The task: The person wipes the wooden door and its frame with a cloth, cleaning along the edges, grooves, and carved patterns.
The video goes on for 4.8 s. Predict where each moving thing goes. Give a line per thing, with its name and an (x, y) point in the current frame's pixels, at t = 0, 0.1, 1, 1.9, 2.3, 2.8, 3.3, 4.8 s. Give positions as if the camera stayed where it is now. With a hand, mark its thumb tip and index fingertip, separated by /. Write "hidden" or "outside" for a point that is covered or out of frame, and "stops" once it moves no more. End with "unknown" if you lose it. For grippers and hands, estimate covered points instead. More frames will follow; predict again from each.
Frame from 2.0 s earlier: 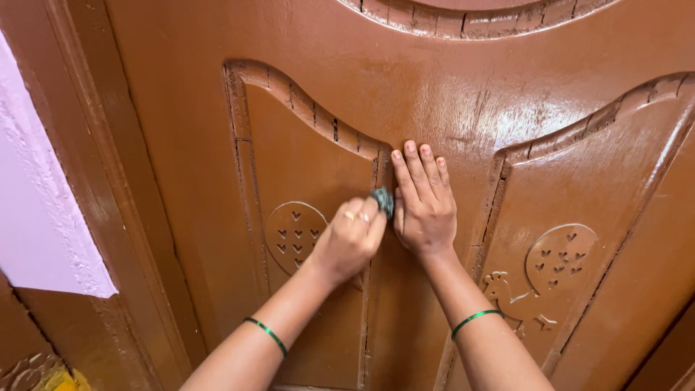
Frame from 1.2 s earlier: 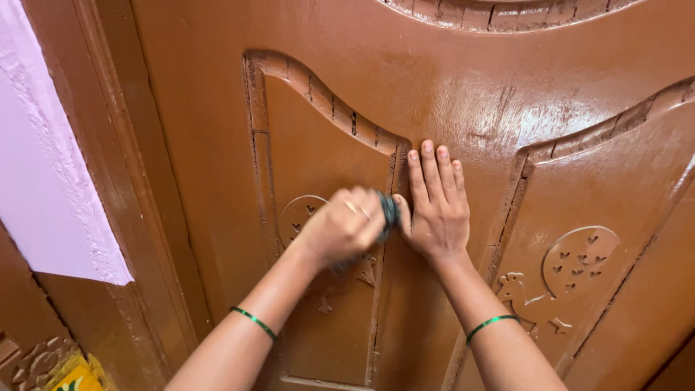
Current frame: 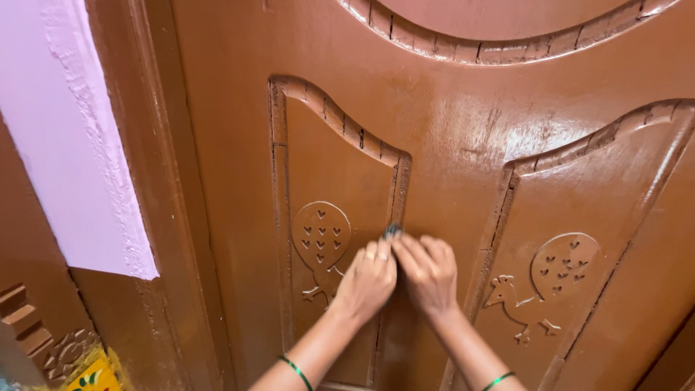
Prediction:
green speckled cloth: (392, 232) (395, 190) (396, 211) (395, 231) (388, 252) (386, 257) (380, 275) (378, 262)
left hand: (383, 261)/(385, 234) (388, 221)/(390, 197) (381, 229)/(386, 196) (380, 232)/(393, 200) (378, 246)/(382, 216) (375, 282)/(383, 259) (371, 298)/(372, 280) (369, 274)/(373, 261)
right hand: (404, 247)/(397, 230) (413, 217)/(405, 191) (419, 238)/(407, 196) (405, 232)/(405, 198) (399, 240)/(394, 221) (396, 265)/(390, 258) (394, 301)/(382, 278) (398, 275)/(386, 259)

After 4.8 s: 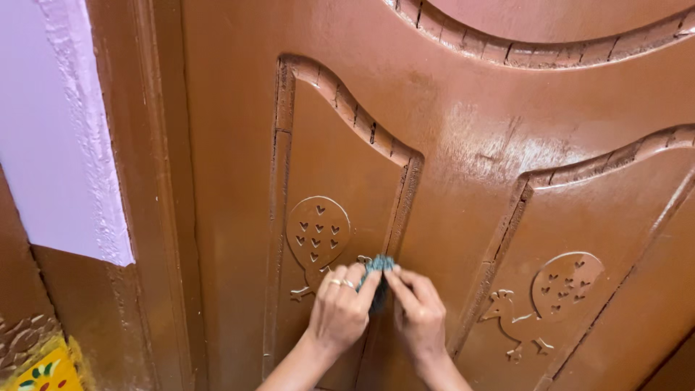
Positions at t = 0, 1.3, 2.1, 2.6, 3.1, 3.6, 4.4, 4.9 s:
green speckled cloth: (379, 274) (373, 244) (358, 264) (363, 272) (390, 255) (355, 273) (360, 265) (355, 278)
left hand: (369, 287)/(374, 272) (369, 260)/(371, 249) (351, 258)/(351, 257) (351, 265)/(357, 257) (381, 264)/(382, 257) (341, 270)/(343, 255) (340, 261)/(344, 255) (339, 279)/(338, 276)
right hand: (399, 289)/(388, 271) (378, 269)/(375, 245) (374, 271)/(366, 251) (380, 271)/(372, 252) (400, 275)/(392, 254) (362, 300)/(352, 278) (379, 279)/(372, 253) (363, 311)/(356, 284)

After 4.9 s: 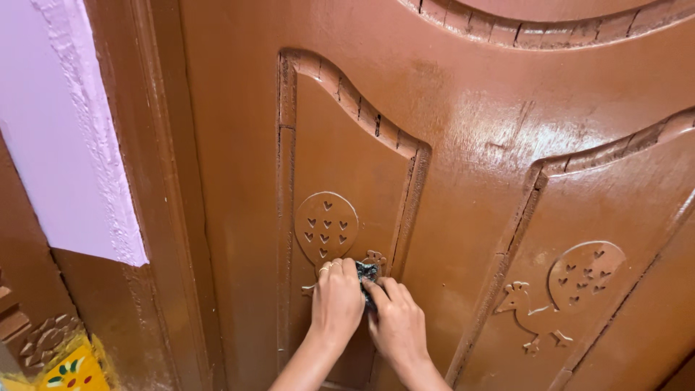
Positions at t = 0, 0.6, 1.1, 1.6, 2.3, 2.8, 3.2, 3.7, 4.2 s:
green speckled cloth: (367, 278) (369, 286) (369, 292) (357, 278) (358, 286) (352, 280) (345, 279) (343, 283) (348, 256)
left hand: (351, 279)/(350, 275) (347, 279)/(349, 273) (348, 282)/(349, 276) (339, 282)/(337, 259) (348, 289)/(347, 279) (338, 285)/(336, 263) (327, 277)/(330, 266) (328, 277)/(329, 263) (327, 250)/(330, 237)
right hand: (375, 310)/(368, 283) (382, 306)/(376, 274) (377, 315)/(375, 280) (376, 283)/(373, 262) (365, 310)/(361, 289) (361, 313)/(354, 289) (361, 315)/(355, 283) (354, 317)/(345, 288) (370, 304)/(348, 271)

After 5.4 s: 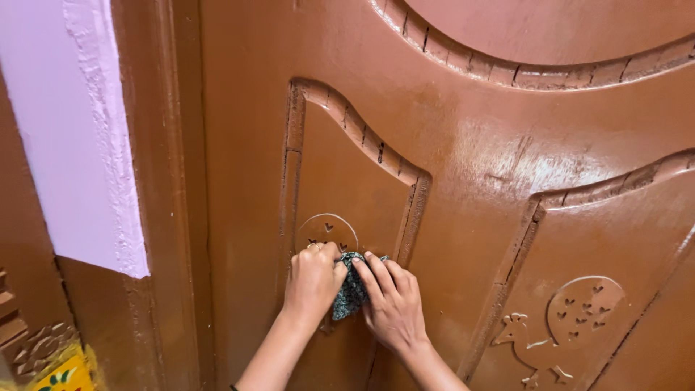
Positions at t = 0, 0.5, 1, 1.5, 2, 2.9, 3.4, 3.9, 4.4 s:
green speckled cloth: (351, 285) (352, 244) (349, 252) (345, 241) (342, 232) (336, 222) (336, 214) (339, 227) (372, 240)
left hand: (340, 259)/(335, 257) (343, 246)/(346, 233) (334, 265)/(341, 242) (331, 233)/(329, 227) (331, 234)/(334, 216) (340, 222)/(342, 206) (332, 216)/(334, 200) (316, 218)/(319, 207) (359, 252)/(367, 230)
right hand: (371, 294)/(360, 259) (371, 270)/(361, 246) (368, 274)/(360, 253) (365, 271)/(356, 252) (369, 271)/(355, 253) (365, 272)/(354, 254) (365, 269)/(357, 251) (369, 275)/(353, 254) (367, 277)/(362, 259)

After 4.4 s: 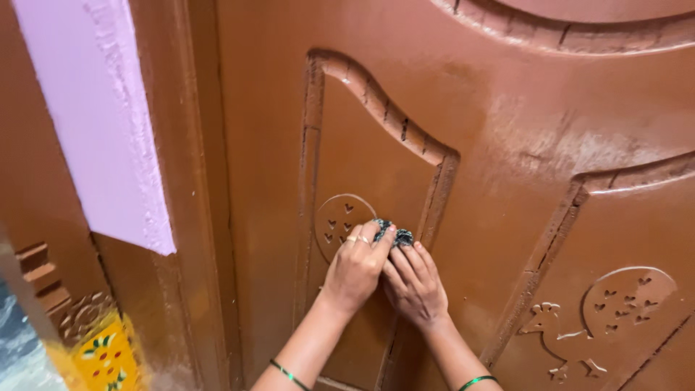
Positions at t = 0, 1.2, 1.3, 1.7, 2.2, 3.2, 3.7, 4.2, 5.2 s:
green speckled cloth: (393, 234) (360, 258) (364, 265) (356, 252) (343, 278) (341, 301) (337, 297) (331, 285) (339, 297)
left hand: (379, 246)/(387, 223) (349, 269)/(356, 254) (362, 283)/(370, 266) (346, 258)/(352, 242) (326, 274)/(337, 258) (345, 326)/(353, 312) (336, 311)/(339, 304) (324, 294)/(331, 282) (330, 285)/(326, 286)
right hand: (387, 271)/(382, 253) (390, 279)/(380, 266) (389, 281)/(378, 269) (389, 278)/(379, 263) (387, 277)/(379, 264) (378, 309)/(370, 280) (379, 315)/(370, 287) stops

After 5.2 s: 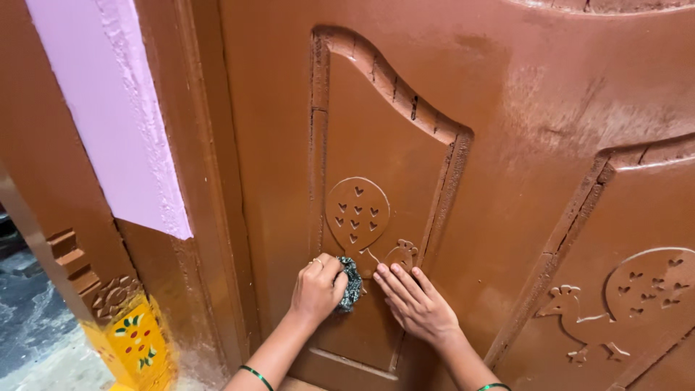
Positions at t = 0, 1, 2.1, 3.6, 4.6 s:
green speckled cloth: (349, 283) (348, 282) (391, 251) (354, 297) (364, 283)
left hand: (340, 271)/(336, 273) (334, 260)/(336, 257) (384, 248)/(391, 234) (375, 251)/(373, 250) (362, 229)/(366, 217)
right hand: (390, 300)/(378, 274) (390, 302)/(378, 274) (387, 305)/(383, 281) (379, 266)/(375, 248) (395, 266)/(385, 244)

